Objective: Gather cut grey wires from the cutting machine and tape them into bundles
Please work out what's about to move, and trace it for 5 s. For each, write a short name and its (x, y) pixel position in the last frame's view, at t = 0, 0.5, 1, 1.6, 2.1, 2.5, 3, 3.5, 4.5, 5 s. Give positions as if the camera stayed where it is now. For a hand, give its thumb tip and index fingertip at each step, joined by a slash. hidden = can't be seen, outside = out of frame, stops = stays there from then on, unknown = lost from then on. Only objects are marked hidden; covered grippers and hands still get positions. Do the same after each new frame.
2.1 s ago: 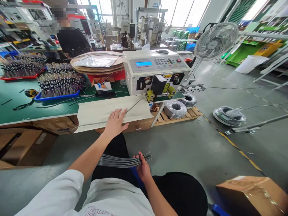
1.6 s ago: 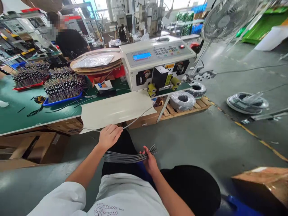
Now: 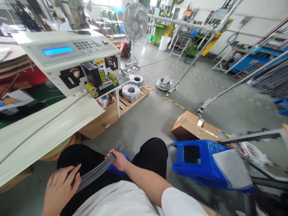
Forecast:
bundle of grey wires: (97, 172) (91, 176) (92, 174) (96, 167) (98, 169) (92, 176) (94, 173) (92, 176) (91, 174) (95, 171)
single grey wire: (43, 127) (43, 127) (46, 134) (69, 180) (41, 200) hidden hidden hidden hidden hidden
single grey wire: hidden hidden hidden hidden (45, 139) (45, 139) (45, 139) (52, 138) (68, 168) (51, 196)
left hand: (76, 175)/(80, 165) (70, 135)/(53, 121) (65, 138)/(54, 124) (82, 177)/(85, 171) (81, 184)/(85, 176) (67, 189)/(68, 181) (72, 168)/(76, 161) (70, 137)/(55, 124) (69, 169)/(73, 161) (82, 183)/(86, 176)

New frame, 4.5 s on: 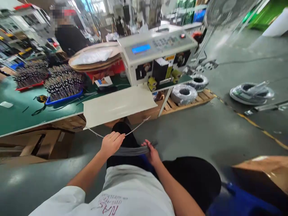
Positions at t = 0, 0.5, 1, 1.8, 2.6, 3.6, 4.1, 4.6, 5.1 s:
single grey wire: (117, 137) (105, 148) hidden hidden hidden hidden hidden hidden hidden
single grey wire: hidden (112, 111) (112, 111) (112, 111) (114, 118) (101, 150) hidden hidden hidden
left hand: (122, 139)/(124, 135) (124, 154)/(127, 150) (114, 149)/(114, 144) (126, 120)/(123, 109) (117, 121)/(117, 116) (114, 157)/(118, 155) (111, 151)/(113, 144) (117, 146)/(119, 139) (130, 118)/(127, 106)

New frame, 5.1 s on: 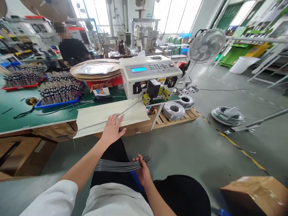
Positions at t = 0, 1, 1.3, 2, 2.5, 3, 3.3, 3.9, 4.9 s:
single grey wire: (112, 119) (112, 155) (97, 157) hidden hidden hidden hidden hidden hidden
single grey wire: hidden hidden (111, 119) (111, 119) (111, 119) (111, 119) (111, 122) (109, 129) (90, 154)
left hand: (125, 128)/(123, 116) (114, 157)/(117, 154) (112, 165)/(117, 163) (104, 163)/(105, 158) (106, 162)/(108, 159) (121, 129)/(119, 115) (121, 127)/(119, 113) (108, 132)/(110, 128) (107, 163)/(111, 155)

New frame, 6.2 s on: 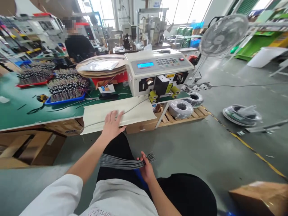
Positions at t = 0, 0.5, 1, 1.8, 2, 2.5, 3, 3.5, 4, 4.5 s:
single grey wire: (115, 118) (115, 128) (98, 158) hidden hidden hidden hidden hidden hidden hidden
single grey wire: hidden hidden hidden (113, 119) (113, 119) (113, 119) (111, 122) (116, 123) (112, 157) (97, 154)
left hand: (124, 126)/(122, 112) (117, 131)/(118, 128) (114, 164)/(116, 163) (107, 160)/(107, 155) (107, 159)/(107, 156) (112, 158)/(113, 155) (120, 131)/(121, 123) (122, 128)/(120, 121) (116, 160)/(120, 156) (114, 164)/(120, 161)

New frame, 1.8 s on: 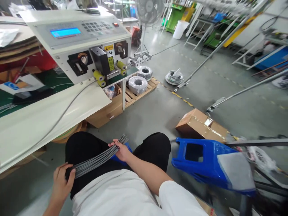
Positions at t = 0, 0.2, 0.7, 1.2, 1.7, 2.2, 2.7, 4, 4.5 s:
bundle of grey wires: (95, 161) (95, 162) (98, 160) (97, 161) (98, 160) (101, 156) (98, 159) stops
single grey wire: (53, 127) (53, 127) (53, 127) (53, 130) (64, 126) (79, 164) (54, 175) hidden hidden
single grey wire: hidden hidden hidden hidden hidden hidden (63, 100) (63, 100) (61, 123)
left hand: (74, 170)/(72, 165) (74, 169)/(73, 166) (79, 165)/(79, 161) (71, 135)/(65, 125) (71, 130)/(66, 122) (83, 165)/(87, 158) (84, 169)/(90, 161) (80, 164)/(82, 155) (78, 125)/(64, 112)

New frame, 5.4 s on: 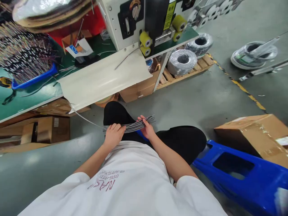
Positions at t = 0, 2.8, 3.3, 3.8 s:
single grey wire: (126, 58) (131, 131) hidden hidden

